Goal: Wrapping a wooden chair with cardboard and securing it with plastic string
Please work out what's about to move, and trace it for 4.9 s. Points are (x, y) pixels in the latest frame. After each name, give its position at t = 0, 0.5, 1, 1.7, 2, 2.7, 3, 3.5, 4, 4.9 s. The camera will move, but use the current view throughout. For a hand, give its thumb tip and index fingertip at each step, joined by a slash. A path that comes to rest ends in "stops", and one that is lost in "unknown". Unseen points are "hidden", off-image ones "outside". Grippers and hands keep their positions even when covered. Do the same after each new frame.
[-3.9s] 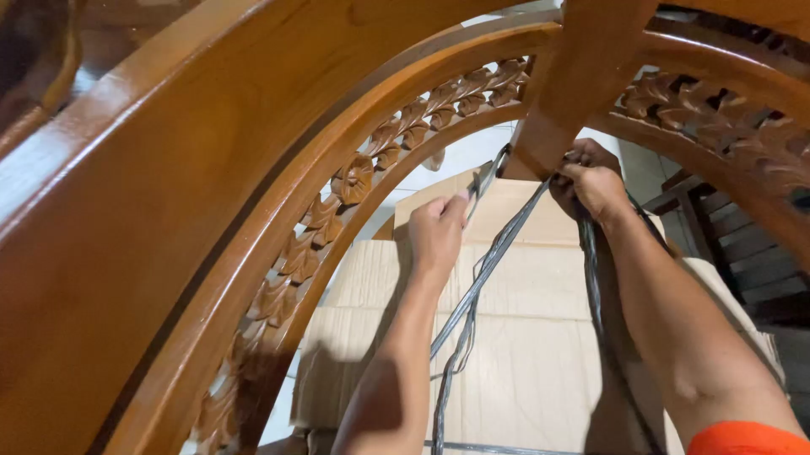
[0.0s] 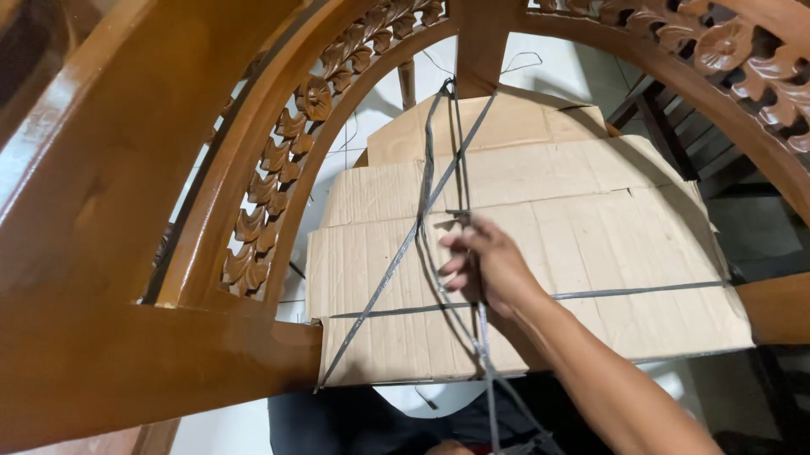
dark gray plastic string: (463, 215) (498, 216) (499, 209) (482, 207) (483, 206) (479, 189) (477, 201) (478, 218) (531, 208) (556, 199)
right hand: (463, 232)/(461, 220) (524, 257)/(508, 231) (527, 251)/(509, 230) (526, 251)/(510, 230) (525, 245)/(510, 232) (528, 245)/(512, 223) (532, 257)/(504, 248) (530, 273)/(515, 271) (615, 292)/(597, 277) (754, 366)/(746, 370)

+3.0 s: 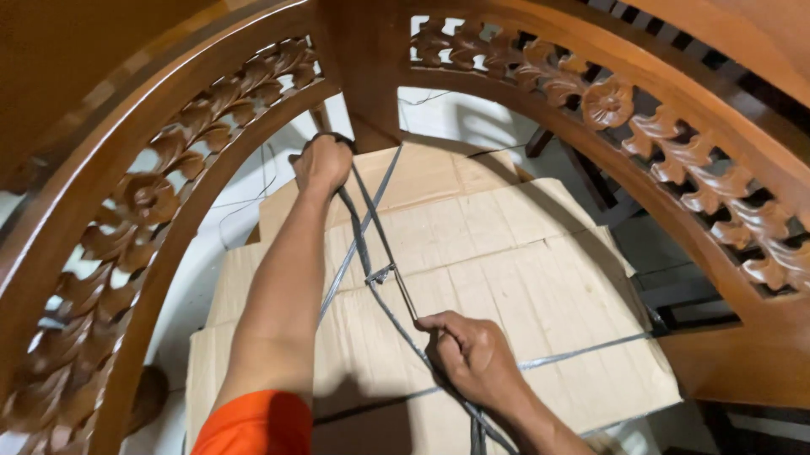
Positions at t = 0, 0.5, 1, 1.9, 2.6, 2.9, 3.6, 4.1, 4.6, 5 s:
dark gray plastic string: (391, 268) (391, 291) (445, 277) (479, 250) (479, 242) (475, 242) (474, 240) stops
left hand: (338, 147)/(343, 158) (373, 180)/(355, 144) (365, 200)/(359, 176) (489, 385)/(494, 341) outside outside outside outside (695, 421)/(693, 418) (696, 421)/(694, 410)
right hand: (451, 337)/(421, 326) (448, 360)/(432, 358) (540, 368)/(521, 351) (687, 415)/(680, 419) (709, 413)/(703, 408) (710, 413)/(703, 411) (708, 392)/(706, 396) (722, 413)/(721, 415) outside outside

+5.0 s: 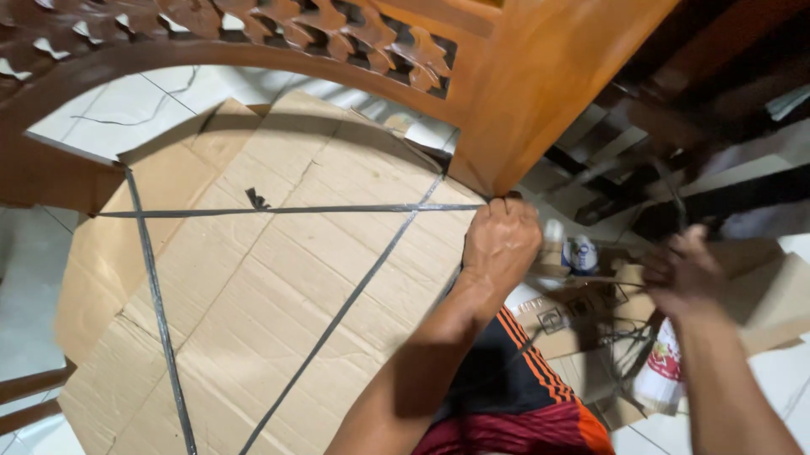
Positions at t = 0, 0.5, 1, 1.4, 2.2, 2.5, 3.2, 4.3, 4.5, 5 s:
dark gray plastic string: (266, 210) (268, 210) (268, 208) (270, 208) (274, 220) (350, 273) outside outside outside outside
left hand: (520, 219)/(516, 210) (525, 215)/(522, 215) (524, 220)/(522, 217) (438, 210)/(439, 197) (410, 190)/(411, 205) (329, 274)/(297, 324) outside outside outside outside
right hand: (696, 219)/(685, 258) (528, 189)/(519, 201) (527, 166)/(522, 162) (509, 173)/(498, 157) (510, 132)/(511, 114) (571, 197)/(565, 184) (287, 412)/(273, 405) outside outside outside

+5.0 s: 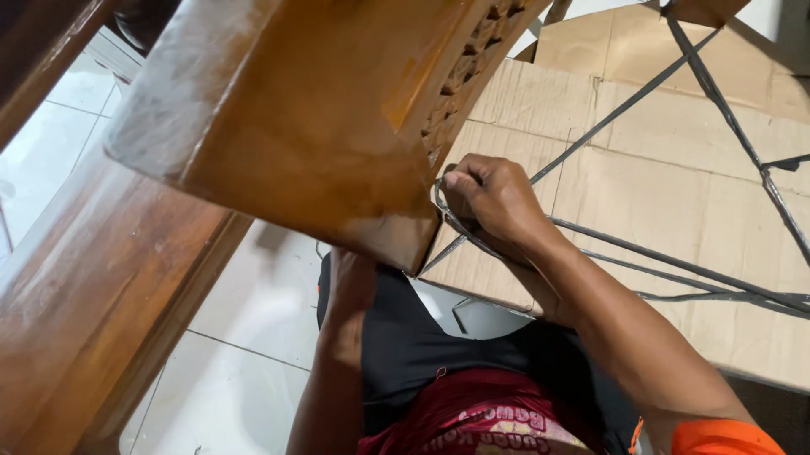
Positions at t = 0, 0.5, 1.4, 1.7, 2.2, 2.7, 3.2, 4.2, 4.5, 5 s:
dark gray plastic string: (563, 225) (580, 225) (637, 269) (588, 255) (580, 240) (535, 232) (516, 227) (503, 227) (499, 228) (506, 226)
left hand: (374, 223)/(395, 216) (430, 210)/(444, 188) (397, 245)/(397, 248) (392, 241)/(395, 256) (384, 224)/(387, 234) (354, 228)/(345, 233) (341, 244)/(332, 253) (308, 219)/(298, 229) (309, 214)/(297, 224) (316, 219)/(305, 226)
right hand: (450, 174)/(450, 187) (436, 179)/(443, 189) (458, 199)/(455, 186) (484, 237)/(481, 230) (488, 252)/(486, 250) (441, 292)/(441, 288) (359, 301)/(352, 261) (341, 304)/(339, 285) (311, 335)/(317, 328) (326, 379)/(325, 365)

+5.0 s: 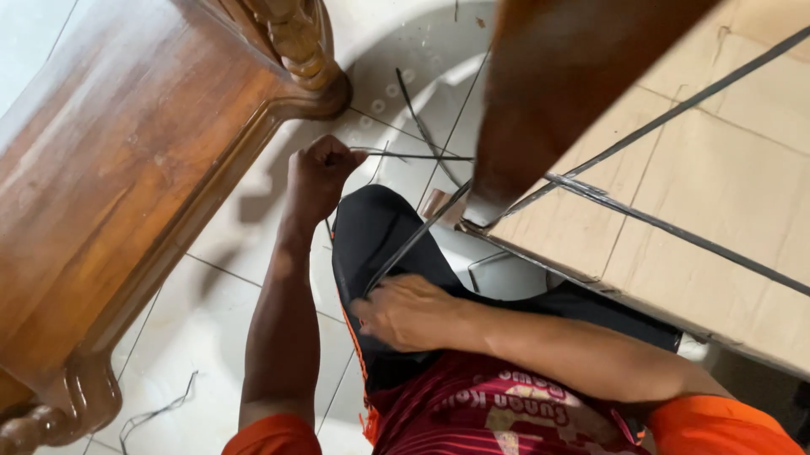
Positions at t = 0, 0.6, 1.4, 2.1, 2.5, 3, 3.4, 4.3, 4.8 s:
dark gray plastic string: (589, 192) (592, 195) (577, 188) (572, 187) (587, 195) (612, 200) (709, 237) outside outside
left hand: (363, 154)/(348, 161) (362, 162)/(344, 176) (355, 196)/(342, 211) (356, 188)/(343, 203) (359, 184)/(352, 194) (404, 296)/(391, 316) (535, 308)/(540, 319) outside outside
right hand: (364, 331)/(360, 316) (374, 348)/(376, 348) (406, 358)/(400, 359) (398, 182)/(381, 199) (310, 263)/(332, 272) (652, 331)/(661, 352) outside outside outside

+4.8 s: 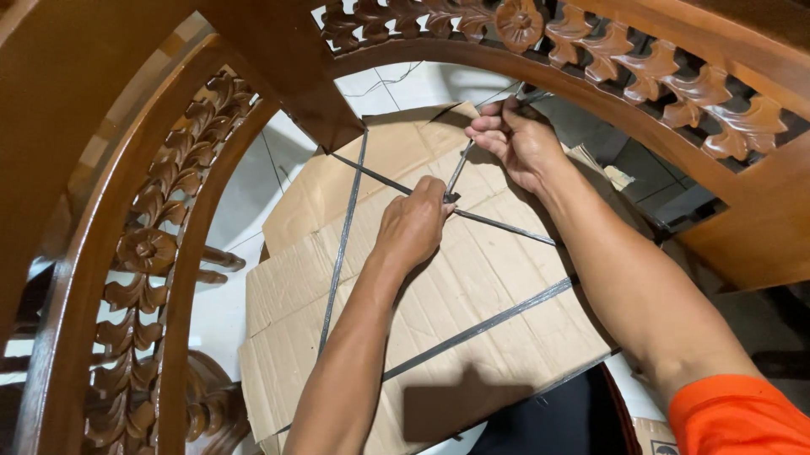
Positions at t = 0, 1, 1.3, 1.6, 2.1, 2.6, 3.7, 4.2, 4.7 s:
left hand: (448, 207)/(442, 204) (447, 208)/(442, 205) (450, 213)/(442, 212) (444, 208)/(443, 211) (443, 205)/(444, 212) (435, 207)/(438, 213) (434, 214)/(444, 201) (445, 213)/(451, 190) (444, 221)/(441, 215)
right hand: (507, 100)/(484, 113) (501, 110)/(484, 124) (496, 153)/(516, 163) (463, 240)/(459, 222) (451, 231)/(454, 220) (455, 228)/(452, 219) (465, 179)/(463, 191) (481, 158)/(486, 155) (458, 215)/(457, 217)

